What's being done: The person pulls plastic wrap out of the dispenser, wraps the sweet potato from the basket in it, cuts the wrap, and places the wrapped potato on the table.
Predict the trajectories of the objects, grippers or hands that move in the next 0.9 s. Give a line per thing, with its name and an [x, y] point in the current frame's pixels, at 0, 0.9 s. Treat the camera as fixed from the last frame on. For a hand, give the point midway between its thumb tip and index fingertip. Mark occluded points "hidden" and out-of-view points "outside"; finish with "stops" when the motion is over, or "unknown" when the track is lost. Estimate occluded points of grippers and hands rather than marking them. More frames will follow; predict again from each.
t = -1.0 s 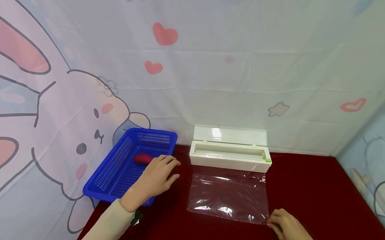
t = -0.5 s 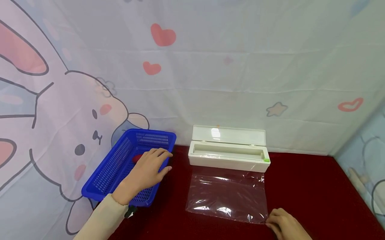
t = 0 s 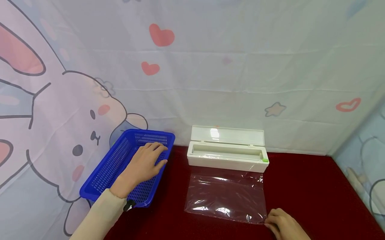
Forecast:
left hand: [167, 153] [160, 144]

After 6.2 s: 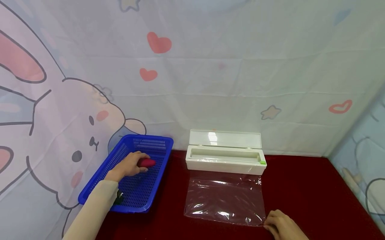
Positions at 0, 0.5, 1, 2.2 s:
purple-red sweet potato: [147, 163] [149, 160] [151, 154] [159, 151]
left hand: [150, 161] [153, 158] [154, 153] [163, 150]

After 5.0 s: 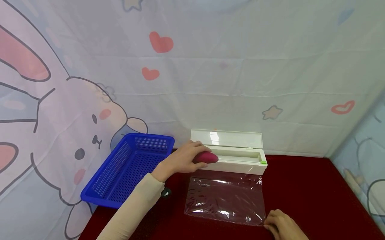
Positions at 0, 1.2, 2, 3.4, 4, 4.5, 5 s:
purple-red sweet potato: [206, 158] [216, 165] [219, 170] [224, 177] [226, 179] [227, 181] [226, 183]
left hand: [207, 156] [216, 164] [220, 168] [223, 174] [225, 176] stops

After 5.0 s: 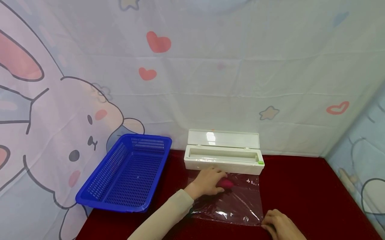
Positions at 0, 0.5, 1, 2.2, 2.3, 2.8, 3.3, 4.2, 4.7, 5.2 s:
left hand: [222, 179] [223, 179] [222, 178] [212, 186] [210, 187] [203, 194] [197, 202] [187, 209] stops

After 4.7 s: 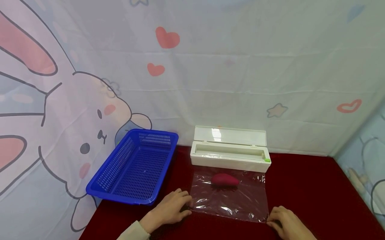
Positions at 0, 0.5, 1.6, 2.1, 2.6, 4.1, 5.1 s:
clear plastic wrap sheet: [229, 196] [229, 196] [229, 196] [229, 196] [229, 194] [231, 188] [239, 183]
left hand: [190, 205] [190, 205] [190, 206] [190, 203] [190, 199] [190, 184] [192, 172]
right hand: [261, 220] [261, 219] [261, 218] [261, 218] [263, 216] [266, 200] [266, 185]

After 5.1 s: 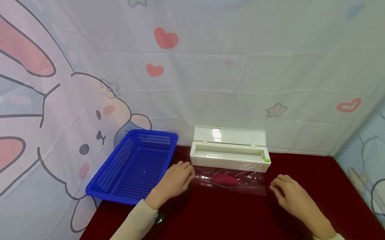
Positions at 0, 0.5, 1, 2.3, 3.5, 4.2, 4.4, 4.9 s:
left hand: [192, 172] [191, 167] [192, 163] [193, 160] [193, 168] stops
right hand: [265, 185] [265, 179] [263, 174] [259, 172] [256, 179] stops

